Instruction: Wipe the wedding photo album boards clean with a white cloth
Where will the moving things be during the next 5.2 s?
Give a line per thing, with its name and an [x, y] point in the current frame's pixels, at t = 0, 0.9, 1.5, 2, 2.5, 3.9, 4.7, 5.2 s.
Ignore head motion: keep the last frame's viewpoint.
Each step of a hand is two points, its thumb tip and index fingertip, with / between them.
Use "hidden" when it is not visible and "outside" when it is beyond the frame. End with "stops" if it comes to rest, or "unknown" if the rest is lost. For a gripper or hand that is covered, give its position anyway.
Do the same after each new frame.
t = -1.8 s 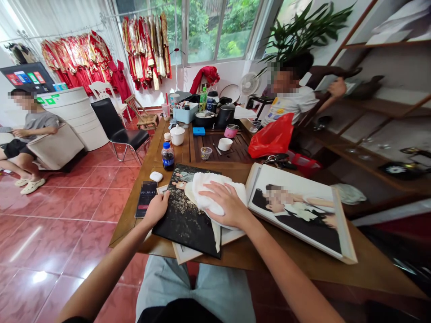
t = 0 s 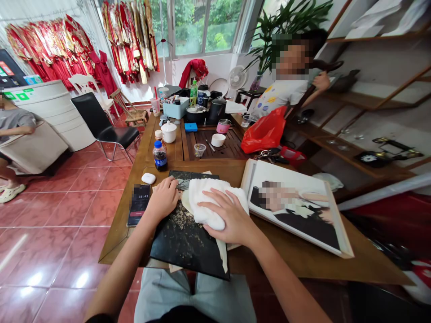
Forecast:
white cloth: [215, 203] [216, 211] [209, 189] [213, 223] [209, 205] [191, 242] [199, 242] [215, 244]
right hand: [207, 225]/[198, 208] [215, 237]/[197, 217] [205, 209]/[192, 194] [217, 257]/[190, 231] [209, 232]/[189, 212] [186, 292]/[163, 253] [202, 291]/[171, 254] [226, 296]/[187, 258]

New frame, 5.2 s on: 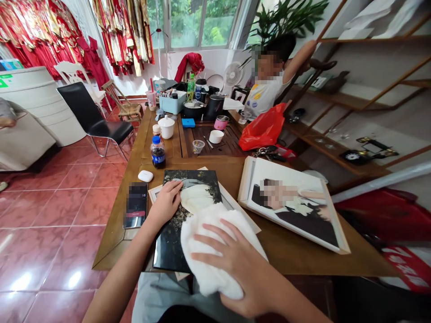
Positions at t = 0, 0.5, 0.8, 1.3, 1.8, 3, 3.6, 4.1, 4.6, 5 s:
white cloth: [219, 246] [215, 185] [193, 173] [188, 174] [216, 196] [211, 236] [212, 203] [215, 241] [190, 249] [208, 213]
left hand: [179, 192]/[186, 184] [180, 194]/[188, 189] [179, 201]/[193, 200] [180, 201]/[193, 199] [180, 199]/[192, 200] [177, 194]/[183, 186] stops
right hand: [233, 301]/[189, 262] [204, 202]/[193, 187] [188, 190]/[176, 181] [184, 189]/[173, 182] [212, 221]/[193, 204] [223, 279]/[186, 249] [206, 229]/[187, 210] [225, 287]/[188, 254] [190, 308]/[161, 266] [204, 249]/[182, 224]

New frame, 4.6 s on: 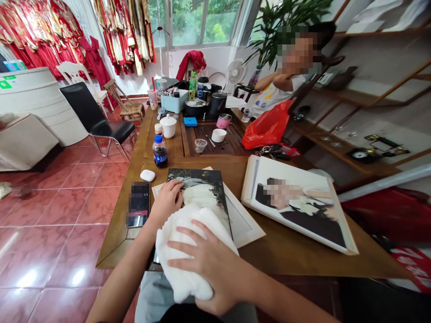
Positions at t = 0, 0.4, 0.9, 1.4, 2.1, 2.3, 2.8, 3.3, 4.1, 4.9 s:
white cloth: [193, 249] [211, 213] [215, 234] [214, 194] [223, 214] [217, 184] [225, 222] [216, 195] [214, 204] [211, 240]
right hand: [194, 307]/[164, 266] [207, 249]/[185, 224] [227, 283]/[187, 250] [208, 219]/[192, 202] [218, 247]/[196, 221] [205, 199]/[195, 184] [219, 247]/[196, 219] [205, 214]/[192, 194] [206, 230]/[188, 208] [220, 284]/[183, 248]

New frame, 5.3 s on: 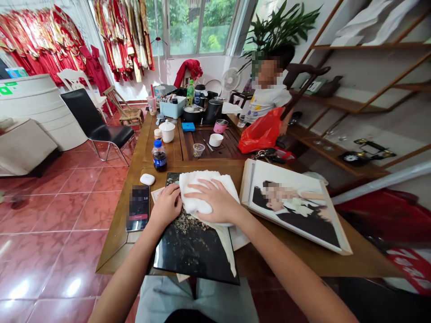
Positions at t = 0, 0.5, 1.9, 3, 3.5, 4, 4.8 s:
white cloth: [207, 193] [213, 222] [311, 205] stops
black wedding photo board with white back and stand: [195, 223] [195, 223] [190, 221] [200, 217] [308, 148] [236, 184] [209, 219]
left hand: [179, 197]/[186, 190] [179, 197]/[185, 189] [179, 189]/[178, 182] [176, 176]/[180, 169] [192, 138]/[200, 120] [203, 149]/[206, 140] [184, 189]/[186, 186]
right hand: [199, 214]/[185, 198] [212, 259]/[186, 229] [234, 228]/[217, 212] [233, 234]/[216, 229] [286, 190]/[289, 177] [249, 217]/[246, 201] [229, 246]/[229, 266]

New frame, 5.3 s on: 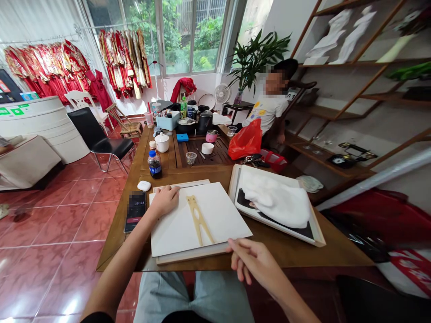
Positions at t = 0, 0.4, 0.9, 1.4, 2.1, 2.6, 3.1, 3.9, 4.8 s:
white cloth: [276, 199] [269, 193] [260, 186] [218, 214] [206, 191] [221, 217] [195, 193] [208, 221] [209, 225]
left hand: [177, 192]/[180, 190] [180, 194]/[181, 185] [189, 212]/[188, 195] [189, 213]/[188, 195] [189, 210]/[188, 194] [177, 200]/[175, 189] stops
right hand: [228, 238]/[229, 254] [257, 204]/[261, 185] [259, 194]/[258, 179] [218, 238]/[205, 213] [201, 210]/[193, 193] [223, 238]/[208, 219] [188, 204]/[179, 194] [213, 250]/[193, 230] [218, 259]/[192, 235]

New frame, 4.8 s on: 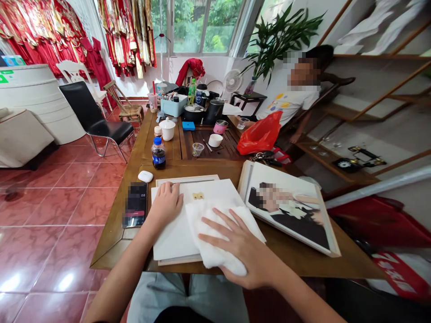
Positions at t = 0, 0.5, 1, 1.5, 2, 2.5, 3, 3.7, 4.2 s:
white cloth: [221, 230] [222, 190] [242, 223] [226, 192] [248, 225] [226, 192] [242, 224] [210, 194] [222, 229]
right hand: [225, 264]/[198, 237] [210, 203]/[201, 187] [230, 248]/[214, 222] [211, 203]/[204, 188] [234, 247]/[218, 223] [212, 203]/[204, 189] [232, 245]/[216, 225] [201, 214]/[187, 199] [221, 260]/[196, 235]

